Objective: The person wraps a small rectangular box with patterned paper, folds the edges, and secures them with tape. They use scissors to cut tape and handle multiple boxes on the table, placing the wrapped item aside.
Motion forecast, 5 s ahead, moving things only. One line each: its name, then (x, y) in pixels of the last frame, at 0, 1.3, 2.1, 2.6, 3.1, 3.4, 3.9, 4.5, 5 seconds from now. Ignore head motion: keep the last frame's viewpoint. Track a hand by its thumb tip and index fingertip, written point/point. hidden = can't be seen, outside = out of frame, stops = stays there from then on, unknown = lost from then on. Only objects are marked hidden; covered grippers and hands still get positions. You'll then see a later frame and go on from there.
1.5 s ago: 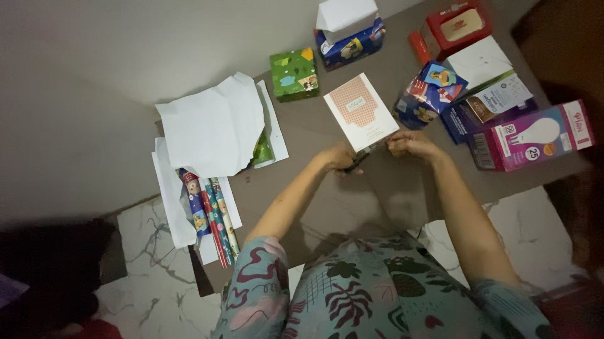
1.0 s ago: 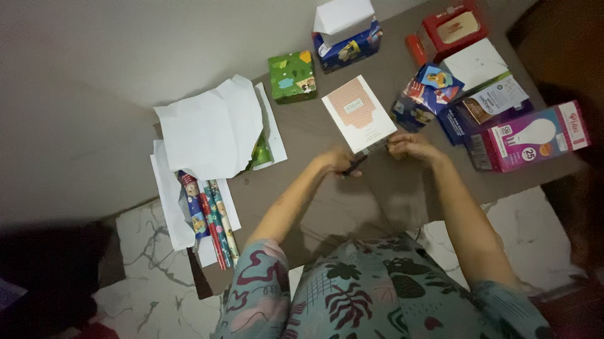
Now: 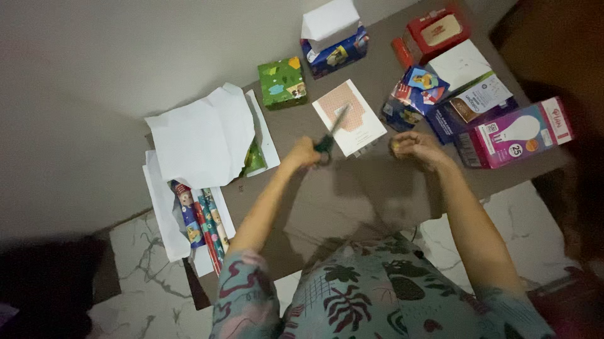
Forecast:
green-handled scissors: (331, 134) (333, 106) (333, 106) (333, 106) (333, 106) (335, 99) (316, 110) (296, 131) (304, 136)
yellow tape roll: (396, 148) (374, 145) (341, 163) (338, 161) (337, 159) (336, 155) (333, 155) (331, 152) (329, 153)
left hand: (324, 157)/(317, 155) (368, 139)/(367, 136) (336, 147)/(335, 147) (345, 144)/(345, 142) (343, 128)/(342, 121) (328, 119)/(325, 108) (300, 126)/(301, 117) (280, 138)/(289, 130) (286, 139)/(291, 132)
right hand: (399, 153)/(397, 142) (374, 149)/(371, 134) (340, 168)/(346, 159) (334, 162)/(340, 150) (333, 161)/(340, 149) (331, 160)/(341, 149) (329, 162)/(342, 152) (326, 158)/(339, 146) (324, 159)/(337, 148)

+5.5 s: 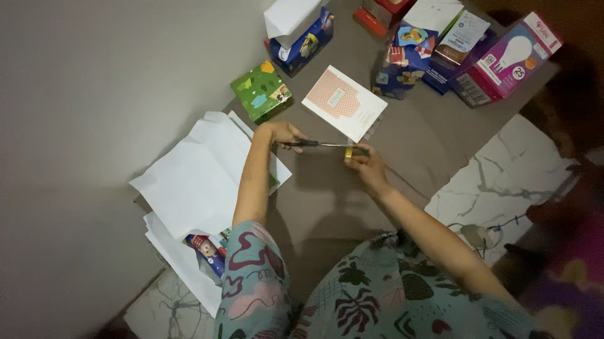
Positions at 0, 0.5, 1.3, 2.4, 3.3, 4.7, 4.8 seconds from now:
green-handled scissors: (317, 144) (319, 144) (319, 144) (314, 147) (327, 89) (361, 99) (361, 99)
yellow tape roll: (348, 153) (348, 156) (347, 155) (344, 161) (358, 131) (360, 126) (359, 126)
left hand: (299, 153)/(307, 142) (299, 150)/(309, 141) (301, 152)/(309, 142) (296, 154)/(297, 150) (317, 106)/(313, 98) (359, 130)/(360, 120) (360, 130)/(359, 121)
right hand: (347, 161)/(355, 145) (347, 164)/(358, 148) (347, 163)/(358, 147) (344, 169)/(344, 154) (360, 146)/(362, 123) (363, 138)/(363, 114) (361, 137)/(362, 113)

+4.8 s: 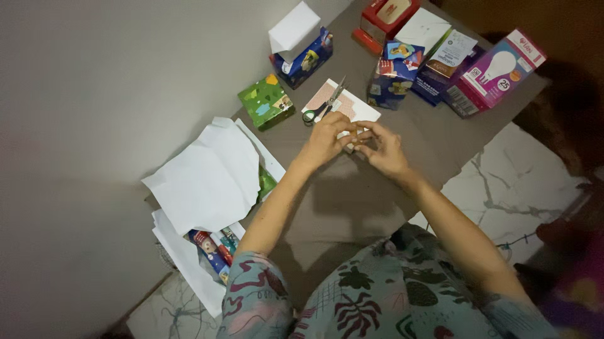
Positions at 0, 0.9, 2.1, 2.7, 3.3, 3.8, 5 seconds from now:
yellow tape roll: (355, 136) (372, 107) (364, 90) (352, 80) (341, 83) (337, 76) (336, 143)
left hand: (355, 140)/(354, 131) (371, 113)/(364, 102) (367, 102)/(358, 87) (355, 98)/(346, 82) (346, 101)/(344, 98) (333, 86)/(336, 85) (326, 146)/(328, 141)
right hand: (357, 146)/(357, 124) (377, 121)/(371, 95) (366, 103)/(366, 76) (355, 97)/(360, 73) (347, 101)/(350, 81) (348, 95)/(352, 82) (342, 140)/(337, 138)

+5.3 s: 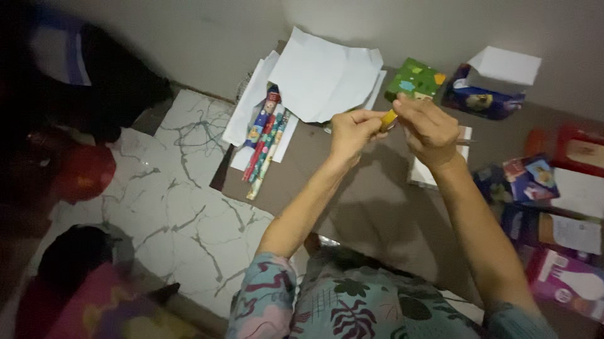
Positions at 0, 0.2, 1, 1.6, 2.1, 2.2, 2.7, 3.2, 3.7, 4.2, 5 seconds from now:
yellow tape roll: (389, 118) (369, 92) (310, 63) (308, 62) (315, 48) (318, 48) (320, 48) (321, 42) (324, 45) (331, 55) (347, 73)
left hand: (380, 121)/(386, 116) (362, 119)/(370, 99) (330, 96)/(328, 79) (331, 96)/(329, 77) (338, 84)/(336, 64) (339, 85)/(337, 65) (342, 84)/(341, 65) (345, 81)/(343, 60) (347, 82)/(343, 62) (350, 90)/(350, 73) (361, 105)/(362, 87)
right hand: (396, 112)/(395, 101) (381, 88)/(380, 71) (340, 88)/(344, 73) (341, 86)/(341, 77) (353, 75)/(360, 61) (355, 76)/(361, 64) (357, 74)/(371, 72) (356, 72)/(364, 55) (358, 75)/(366, 57) (369, 75)/(379, 63) (376, 93)/(378, 80)

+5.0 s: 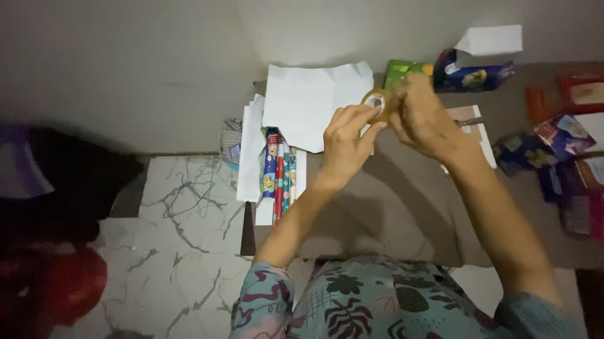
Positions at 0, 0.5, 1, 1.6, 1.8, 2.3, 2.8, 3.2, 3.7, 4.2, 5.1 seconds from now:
yellow tape roll: (377, 105) (397, 174) (428, 172) (422, 153) (413, 157) hidden hidden hidden (433, 160) stops
small box wrapped in blue patterned paper: (545, 145) (545, 145) (545, 145) (545, 145) (545, 145) (545, 145) (545, 145) (545, 145) (555, 155) (564, 204) (555, 210)
left hand: (382, 125)/(378, 108) (406, 179)/(397, 174) (427, 177)/(424, 174) (425, 154)/(418, 156) (418, 158)/(409, 162) (418, 156)/(411, 155) (418, 158)/(408, 160) (418, 153)/(406, 151) (530, 147)/(512, 135) (542, 192)/(532, 179) (538, 217)/(557, 199)
right hand: (392, 109)/(396, 98) (413, 178)/(419, 175) (439, 175)/(450, 171) (428, 157)/(437, 149) (426, 159)/(435, 151) (427, 158)/(437, 146) (429, 152)/(436, 145) (453, 159)/(467, 153) (540, 174)/(577, 144) (557, 228)/(589, 197) (547, 245)/(579, 200)

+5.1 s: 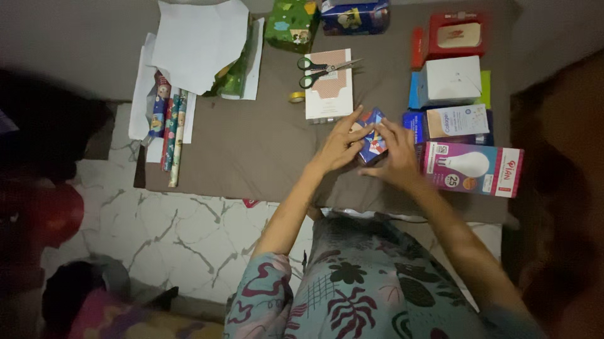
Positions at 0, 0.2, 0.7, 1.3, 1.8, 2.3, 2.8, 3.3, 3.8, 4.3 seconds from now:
small box wrapped in blue patterned paper: (373, 137) (372, 138) (373, 133) (364, 162) (371, 150) (373, 151) (371, 154) (372, 153) (370, 150) (369, 141)
left hand: (360, 145)/(373, 126) (359, 144)/(372, 129) (371, 160)/(373, 129) (340, 177)/(344, 152) (306, 114)/(309, 118) (305, 112)/(304, 118) (312, 113)/(311, 109) (318, 112)/(316, 111) (312, 100)/(312, 101) (354, 138)/(354, 139)
right hand: (365, 172)/(379, 124) (389, 164)/(367, 117) (380, 154)/(366, 109) (367, 191)/(359, 154) (368, 180)/(371, 142) (372, 185)/(372, 144) (371, 182)/(372, 147) (370, 181)/(374, 145) (370, 177)/(373, 142) (365, 172)/(370, 133)

